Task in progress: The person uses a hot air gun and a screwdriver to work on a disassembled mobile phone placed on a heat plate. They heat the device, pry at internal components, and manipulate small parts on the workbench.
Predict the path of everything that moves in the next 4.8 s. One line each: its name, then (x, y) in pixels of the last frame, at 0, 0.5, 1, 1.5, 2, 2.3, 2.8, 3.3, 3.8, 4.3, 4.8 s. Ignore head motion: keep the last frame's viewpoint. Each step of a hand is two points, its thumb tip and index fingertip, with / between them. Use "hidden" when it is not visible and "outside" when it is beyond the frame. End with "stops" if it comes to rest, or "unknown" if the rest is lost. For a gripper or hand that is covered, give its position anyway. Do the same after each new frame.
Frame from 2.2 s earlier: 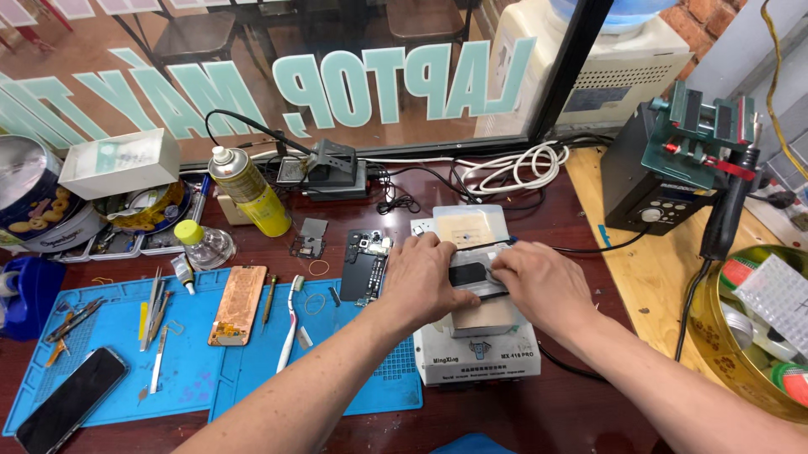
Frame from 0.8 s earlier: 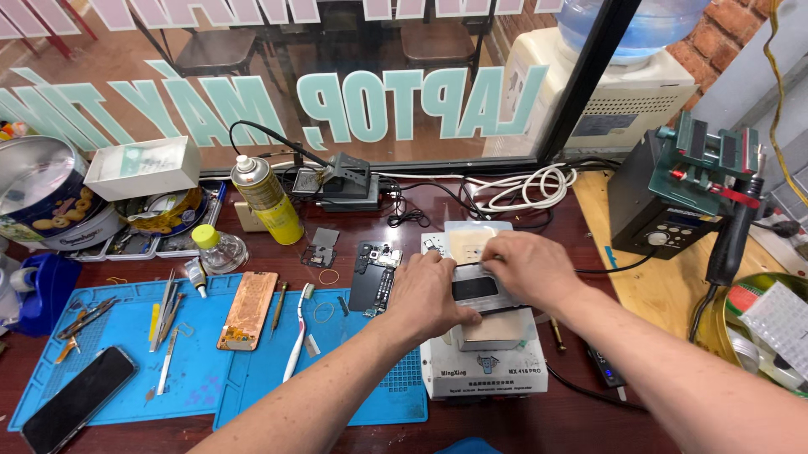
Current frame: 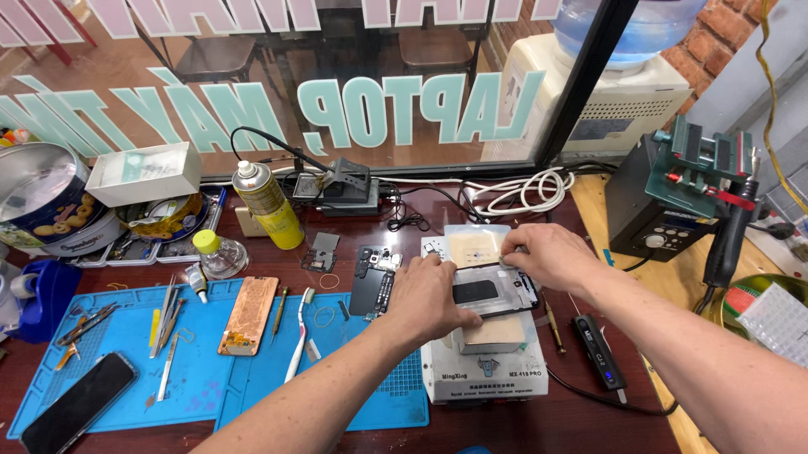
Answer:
small crumpled gray cleaning cloth: (519, 251) (538, 232) (559, 211) (476, 260) (517, 261) (528, 272) (523, 268) (523, 270) (523, 272) (530, 282) (530, 285)
right hand: (502, 263)/(503, 257) (513, 254)/(513, 247) (567, 206)/(560, 208) (472, 267)/(469, 259) (516, 256)/(517, 250) (525, 269)/(531, 269) (524, 267)/(532, 272) (519, 264)/(526, 267) (526, 274)/(529, 278) (530, 282)/(537, 284) (531, 286)/(538, 289)

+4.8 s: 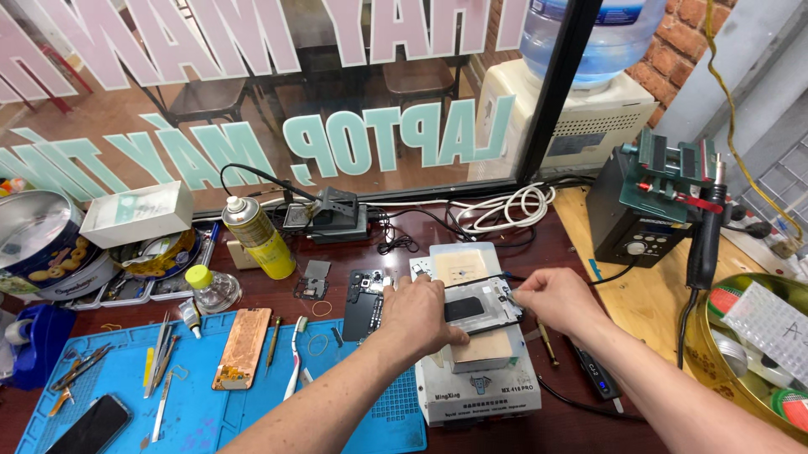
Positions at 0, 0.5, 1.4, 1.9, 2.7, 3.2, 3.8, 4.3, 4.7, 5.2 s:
small crumpled gray cleaning cloth: (515, 299) (519, 320) hidden hidden hidden (472, 311) (477, 308) (481, 307) (487, 298) (494, 289)
left hand: (464, 348)/(435, 304) (464, 345)/(432, 302) (449, 352)/(432, 305) stops
right hand: (516, 299)/(523, 302) (520, 315)/(520, 310) (471, 336)/(470, 333) (477, 324)/(479, 319) (468, 323)/(471, 320) (473, 308)/(472, 306) (462, 315)/(464, 312) (482, 306)/(481, 304) (464, 298)/(458, 292) (478, 284)/(476, 283)

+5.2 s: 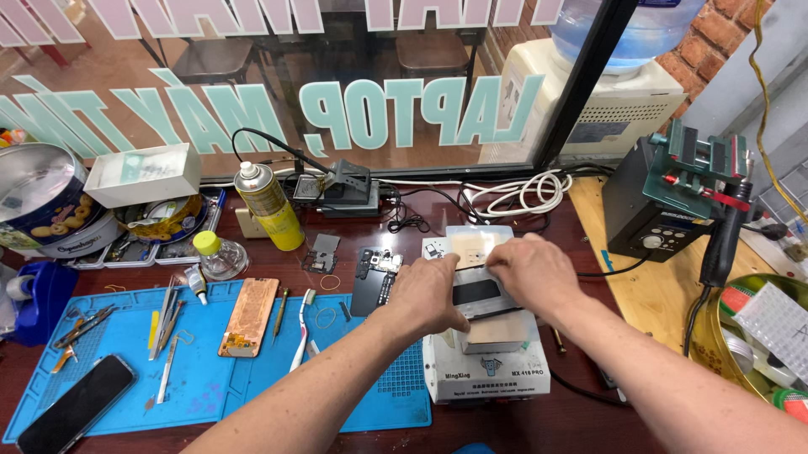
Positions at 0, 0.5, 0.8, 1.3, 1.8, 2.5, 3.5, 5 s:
silver phone frame with black strip: (476, 293) (479, 292) (480, 291) (489, 290) (495, 285) (459, 232) (486, 285) (482, 287)
small crumpled gray cleaning cloth: (513, 272) (520, 264) (525, 268) (560, 313) (549, 320) (566, 302) (538, 278) hidden
left hand: (465, 334)/(451, 278) (466, 333)/(455, 286) (465, 333)/(452, 287) (499, 312)/(475, 267) (503, 317)/(480, 263) (435, 224)/(439, 219) (483, 308)/(478, 314) (487, 323)/(451, 271)
right hand: (497, 267)/(494, 266) (522, 266)/(521, 262) (529, 266)/(529, 263) (560, 308)/(557, 308) (553, 317)/(548, 318) (573, 298)/(568, 297) (538, 268)/(534, 267) (490, 260)/(488, 257)

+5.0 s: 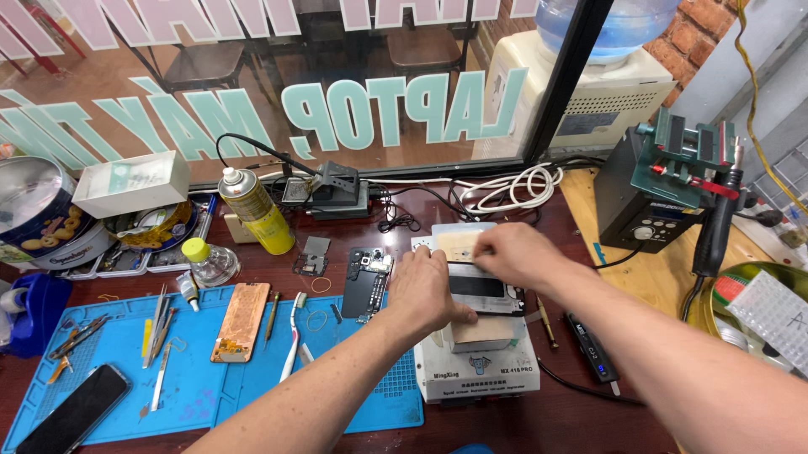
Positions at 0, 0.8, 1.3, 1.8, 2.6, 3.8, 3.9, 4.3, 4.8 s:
small crumpled gray cleaning cloth: hidden (521, 271) (521, 272) (519, 273) hidden hidden hidden (532, 269) (468, 259)
left hand: (474, 322)/(438, 271) (475, 327)/(458, 269) (474, 328)/(458, 269) (474, 325)/(457, 266) (472, 325)/(457, 264) (447, 328)/(456, 263) (446, 327)/(454, 265) (461, 318)/(462, 229) (466, 260)/(463, 263)
right hand: (477, 258)/(475, 255) (520, 267)/(523, 263) (522, 274)/(525, 274) (527, 273)/(530, 272) (485, 306)/(483, 306) (475, 316)/(472, 312) (499, 318)/(495, 312) (549, 264)/(538, 254) (481, 258)/(467, 250)

